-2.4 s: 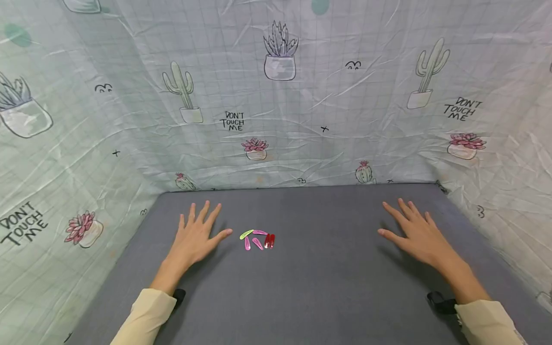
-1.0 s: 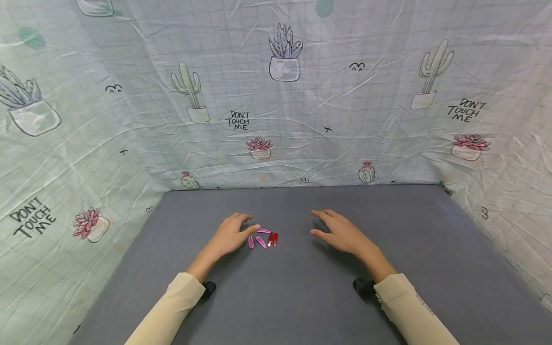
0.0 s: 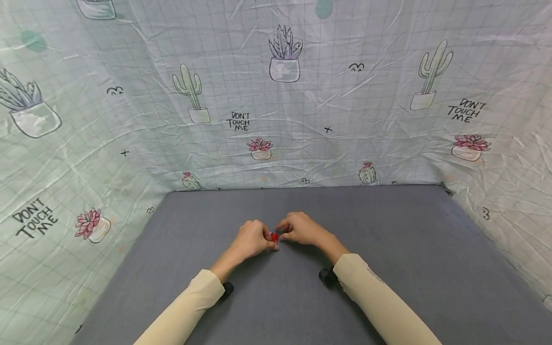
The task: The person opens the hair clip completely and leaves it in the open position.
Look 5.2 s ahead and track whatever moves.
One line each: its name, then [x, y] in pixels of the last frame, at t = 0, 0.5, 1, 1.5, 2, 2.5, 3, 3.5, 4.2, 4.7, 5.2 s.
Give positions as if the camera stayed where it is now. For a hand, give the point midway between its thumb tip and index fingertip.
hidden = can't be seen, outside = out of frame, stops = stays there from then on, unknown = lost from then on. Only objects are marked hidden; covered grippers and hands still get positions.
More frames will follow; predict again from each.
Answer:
red snap hair clip: [277, 238] [278, 240] [280, 240] [278, 238] [274, 235] [280, 232] [296, 226] [311, 225] [313, 227] [309, 230] [310, 230]
left hand: [272, 248] [273, 247] [272, 248] [269, 245] [265, 242] [272, 238] [289, 230] [301, 231] stops
right hand: [277, 235] [276, 239] [280, 239] [279, 236] [276, 235] [282, 232] [300, 228] [314, 229] [315, 231] stops

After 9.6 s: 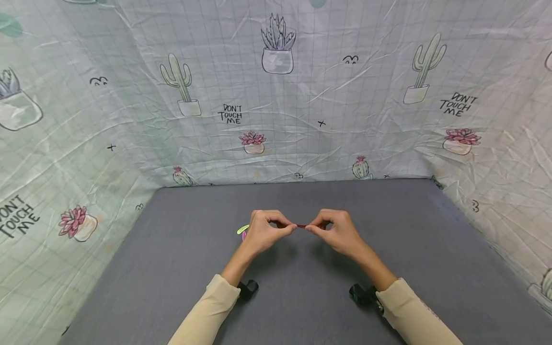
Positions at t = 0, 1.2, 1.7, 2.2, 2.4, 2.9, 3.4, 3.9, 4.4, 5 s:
red snap hair clip: [301, 225] [301, 226] [301, 226] [302, 224] [302, 224] [303, 219] [304, 212] [306, 212] stops
left hand: [293, 229] [293, 230] [293, 230] [294, 227] [294, 228] [295, 223] [295, 216] [296, 215] stops
right hand: [307, 231] [307, 230] [306, 229] [307, 226] [306, 227] [309, 221] [310, 212] stops

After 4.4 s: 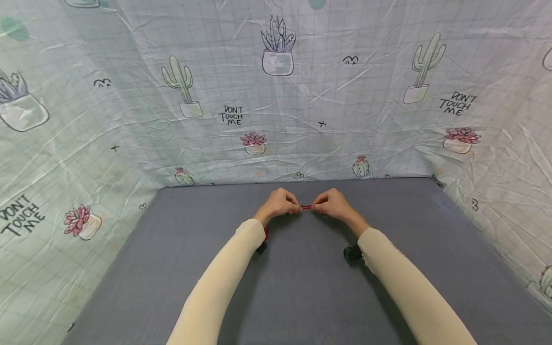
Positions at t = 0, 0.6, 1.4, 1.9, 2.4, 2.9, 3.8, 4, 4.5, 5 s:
left hand: [298, 210] [301, 212] [300, 211] [299, 210] [289, 204] [266, 207] [247, 222] [247, 223] [252, 224] [251, 218]
right hand: [311, 208] [313, 209] [312, 210] [312, 209] [302, 202] [282, 212] [263, 226] [260, 226] [259, 226] [262, 219]

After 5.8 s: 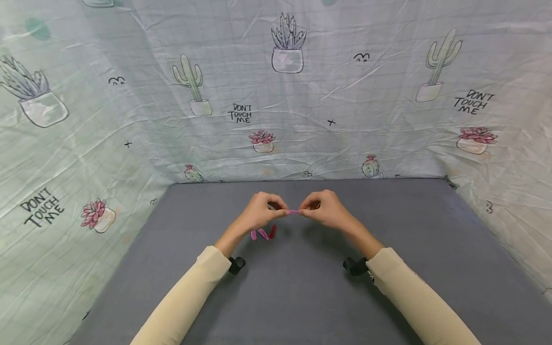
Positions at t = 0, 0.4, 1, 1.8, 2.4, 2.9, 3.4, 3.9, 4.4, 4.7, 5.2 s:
pink snap hair clip: [294, 212] [310, 219] [313, 223] [311, 227] stops
left hand: [287, 213] [302, 222] [306, 226] [304, 230] stops
right hand: [298, 213] [314, 221] [319, 224] [316, 228] [313, 229] stops

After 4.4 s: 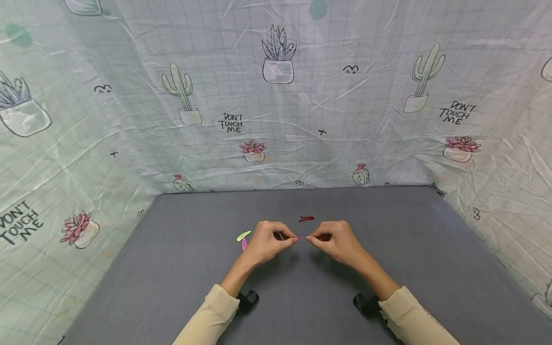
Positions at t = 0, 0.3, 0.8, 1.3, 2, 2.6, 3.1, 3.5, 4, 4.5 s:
pink snap hair clip: [302, 239] [300, 238] [301, 237] [301, 236] [300, 234] [300, 235] [299, 235] [299, 235] [299, 233] [305, 225]
left hand: [295, 242] [294, 241] [294, 241] [294, 240] [294, 237] [293, 238] [292, 237] [291, 237] [292, 235] [297, 228]
right hand: [307, 241] [306, 240] [306, 240] [307, 240] [305, 239] [306, 240] [304, 241] [304, 240] [305, 237] [310, 228]

